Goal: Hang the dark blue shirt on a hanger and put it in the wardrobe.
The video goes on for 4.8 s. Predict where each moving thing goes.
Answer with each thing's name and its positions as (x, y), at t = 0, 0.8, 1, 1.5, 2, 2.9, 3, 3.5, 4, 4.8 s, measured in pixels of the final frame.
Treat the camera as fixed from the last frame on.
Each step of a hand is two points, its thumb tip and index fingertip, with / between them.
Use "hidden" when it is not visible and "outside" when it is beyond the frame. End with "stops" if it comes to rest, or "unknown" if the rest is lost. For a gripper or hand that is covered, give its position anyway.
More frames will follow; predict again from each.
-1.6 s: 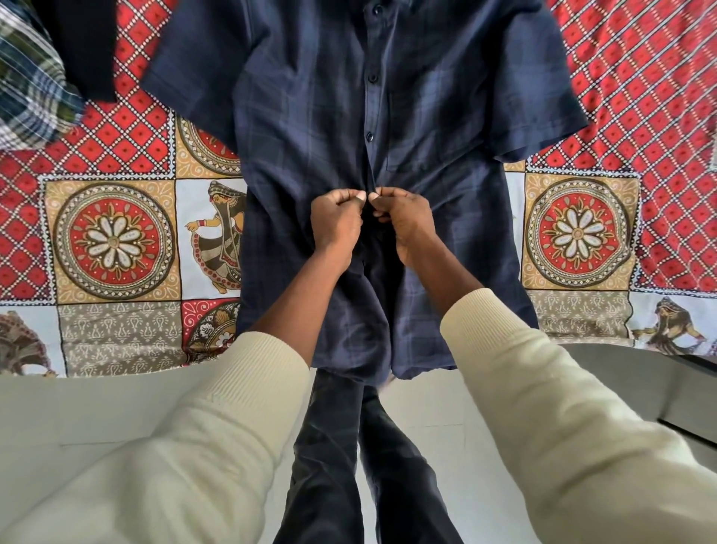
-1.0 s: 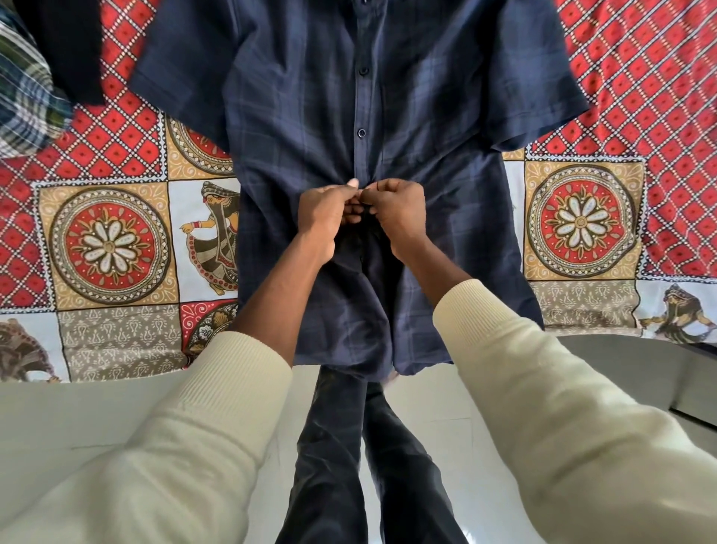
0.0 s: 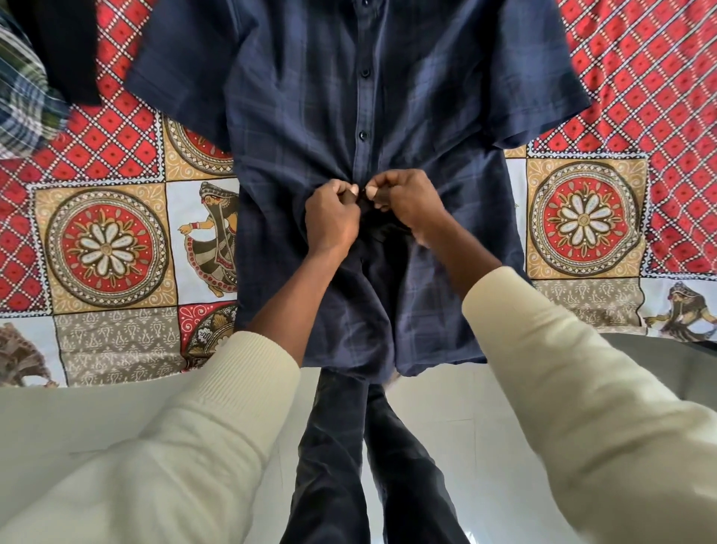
dark blue short-sleeved shirt: (365, 144) (370, 157) (379, 157) (381, 160) (381, 167) stops
left hand: (350, 188)/(356, 197) (355, 318)/(349, 317) (335, 328)/(347, 331) (375, 333)/(362, 327) (374, 253)/(383, 255) (378, 253)/(381, 254) (384, 255)/(387, 255) (377, 255)/(385, 252) (381, 256)/(387, 253) (384, 247)/(383, 255)
right hand: (369, 192)/(367, 194) (433, 308)/(427, 287) (456, 308)/(444, 290) (412, 301)/(417, 273) (391, 268)/(402, 255) (407, 255)/(398, 252) (399, 257)/(391, 259) (403, 260)/(395, 261) (405, 260)/(398, 263) (393, 254)/(393, 260)

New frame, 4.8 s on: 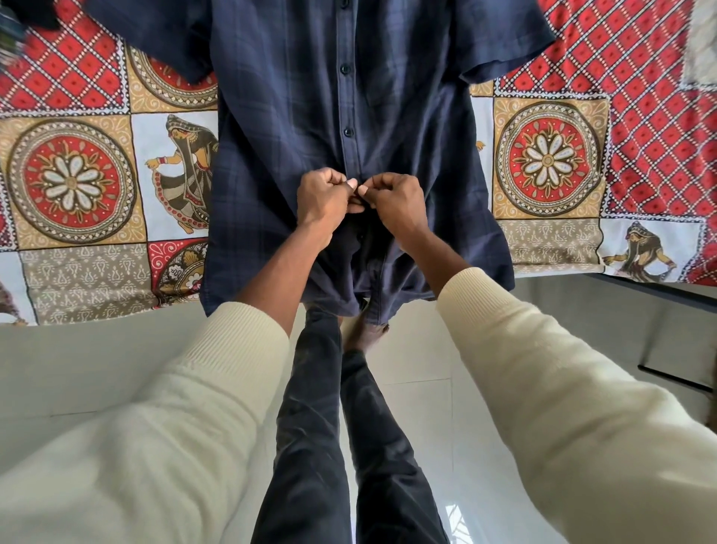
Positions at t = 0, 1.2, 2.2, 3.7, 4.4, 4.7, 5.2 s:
dark blue short-sleeved shirt: (347, 95) (349, 96) (350, 96) (357, 133) stops
left hand: (353, 184)/(351, 190) (353, 191)/(344, 176) (354, 189)/(348, 178) (355, 241)/(345, 243) (365, 239)/(357, 246) (363, 241)/(361, 245) (365, 240)/(364, 245)
right hand: (362, 190)/(362, 195) (365, 196)/(368, 195) (361, 186)/(364, 196) (368, 253)/(385, 235) (375, 246)/(373, 246) stops

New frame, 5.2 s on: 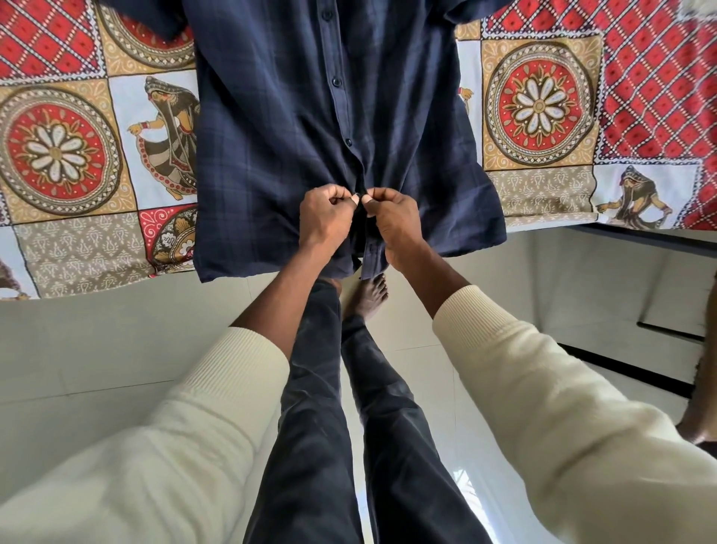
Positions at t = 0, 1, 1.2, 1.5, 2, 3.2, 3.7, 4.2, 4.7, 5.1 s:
dark blue short-sleeved shirt: (337, 78) (335, 60) (336, 63) (337, 60) (332, 50) (320, 20) (318, 5) (326, 51) (320, 62) (321, 58)
left hand: (354, 197)/(354, 203) (360, 192)/(362, 201) (356, 193)/(363, 204) (359, 188)/(361, 205) (318, 168)/(316, 164) outside (283, 182)/(265, 150) (314, 175)/(323, 165) (330, 172)/(328, 172) (330, 169)/(328, 172)
right hand: (365, 203)/(362, 201) (369, 200)/(363, 206) (373, 198)/(366, 203) (377, 193)/(370, 201) (364, 182)/(365, 194) outside (362, 154)/(378, 119) (347, 179)/(348, 185) (344, 181)/(349, 171) (349, 175)/(340, 174)

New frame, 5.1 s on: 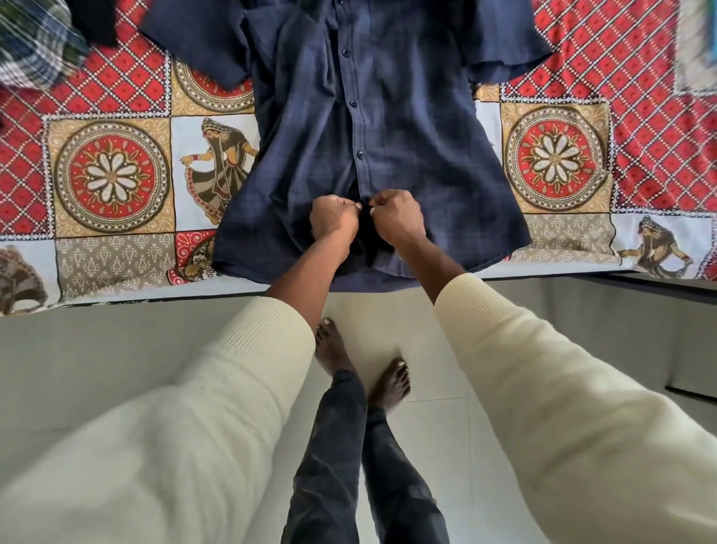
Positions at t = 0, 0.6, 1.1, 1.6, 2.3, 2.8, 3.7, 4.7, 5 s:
dark blue short-sleeved shirt: (361, 108) (360, 108) (361, 111) (363, 114) (368, 107) (364, 86) (366, 84) hidden hidden
left hand: (359, 205)/(357, 207) (364, 212)/(365, 212) (364, 209)/(364, 212) (371, 203)/(363, 216) (361, 212)/(356, 204) (348, 110)/(337, 111) outside unknown
right hand: (378, 209)/(369, 209) (375, 215)/(371, 208) (376, 214)/(372, 212) (368, 219)/(370, 220) (374, 214)/(376, 214) (381, 143)/(383, 152) outside unknown

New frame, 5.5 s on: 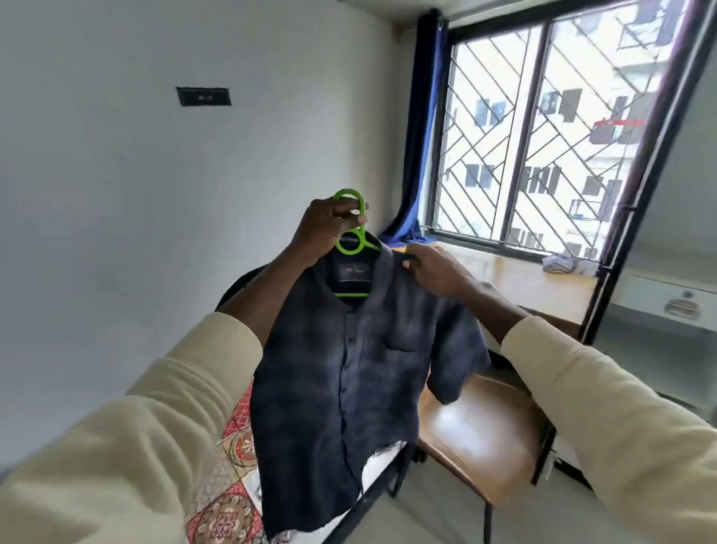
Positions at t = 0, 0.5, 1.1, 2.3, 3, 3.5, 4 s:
dark blue short-sleeved shirt: (347, 376) (582, 423) outside outside outside outside outside
green plastic hanger: (352, 243) (605, 263) outside outside outside outside outside
left hand: (366, 222)/(367, 212) (525, 284)/(541, 275) outside outside outside outside outside
right hand: (409, 264)/(406, 264) (703, 303)/(704, 301) outside outside outside outside outside

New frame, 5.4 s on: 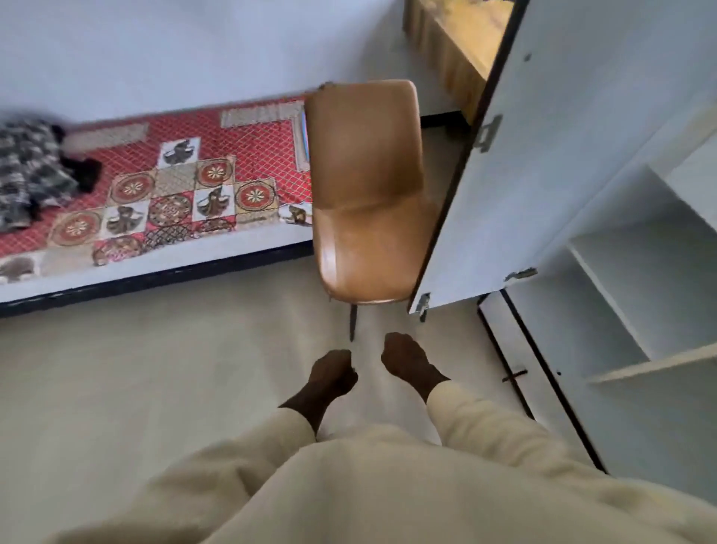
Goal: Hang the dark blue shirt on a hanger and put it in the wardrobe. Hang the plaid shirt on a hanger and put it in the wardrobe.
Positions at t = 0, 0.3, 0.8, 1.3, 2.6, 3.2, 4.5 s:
plaid shirt: (28, 170) (28, 170) (28, 170) (28, 170) (28, 170) outside outside
left hand: (348, 368)/(344, 368) (217, 349)/(221, 350) (127, 294)/(133, 296) (28, 247)/(37, 250) outside outside outside
right hand: (392, 351)/(389, 350) (271, 326)/(271, 330) (178, 268)/(173, 275) (79, 208)/(78, 214) outside outside outside

